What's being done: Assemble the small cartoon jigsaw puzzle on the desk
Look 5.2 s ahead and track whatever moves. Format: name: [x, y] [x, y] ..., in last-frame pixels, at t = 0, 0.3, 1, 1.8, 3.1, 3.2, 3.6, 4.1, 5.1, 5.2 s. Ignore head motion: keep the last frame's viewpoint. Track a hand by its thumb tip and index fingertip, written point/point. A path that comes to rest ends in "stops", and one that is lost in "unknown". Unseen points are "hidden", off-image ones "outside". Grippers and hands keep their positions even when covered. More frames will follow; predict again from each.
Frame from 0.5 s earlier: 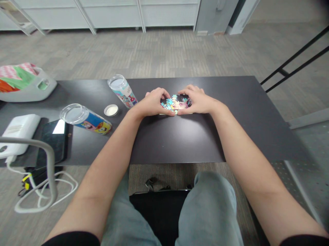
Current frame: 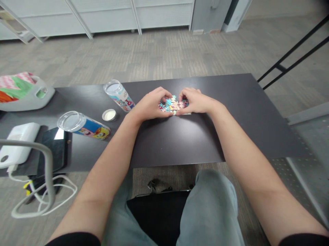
left hand: [171, 115]/[171, 101] [170, 113]/[172, 101] [170, 117]/[161, 104] [173, 119]/[166, 99] [171, 118]/[164, 104] [172, 118]/[165, 104] [172, 116]/[171, 102] [167, 99]/[169, 92] [168, 113]/[165, 104] [166, 120]/[162, 105]
right hand: [177, 116]/[180, 103] [176, 115]/[175, 104] [177, 116]/[178, 104] [177, 115]/[177, 104] [178, 115]/[177, 108] [177, 115]/[178, 108] [176, 113]/[172, 103] [173, 110]/[172, 94] [173, 109]/[172, 101] [174, 109]/[172, 102]

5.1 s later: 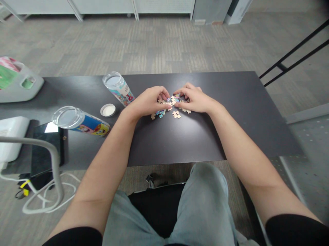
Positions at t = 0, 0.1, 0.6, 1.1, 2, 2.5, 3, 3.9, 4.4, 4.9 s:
left hand: [170, 109]/[167, 100] [168, 117]/[164, 100] [166, 115]/[162, 102] [168, 114]/[163, 102] [171, 97]/[170, 95] [172, 100]/[171, 97] [170, 99]/[170, 97] [163, 115]/[159, 104] [165, 110]/[166, 102] [165, 111]/[161, 104]
right hand: [175, 106]/[173, 96] [176, 106]/[174, 98] [177, 104]/[177, 102] [179, 104]/[178, 102] [177, 100]/[178, 95] [175, 99]/[180, 93] [175, 98]/[177, 93] [191, 117]/[192, 106] [188, 114]/[188, 101] [189, 114]/[192, 100]

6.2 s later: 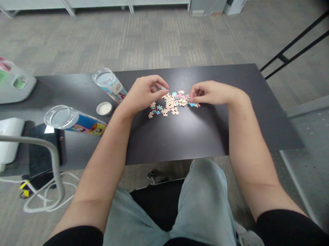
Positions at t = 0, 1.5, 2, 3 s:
small cartoon jigsaw puzzle pieces: [173, 102] [171, 103] [168, 101] [169, 95]
left hand: [167, 94]/[166, 90] [169, 95]/[165, 94] [160, 117]/[154, 105] [164, 121]/[159, 88]
right hand: [189, 105]/[192, 102] [190, 108]/[194, 96] [183, 104]/[188, 99] [175, 105]/[178, 89]

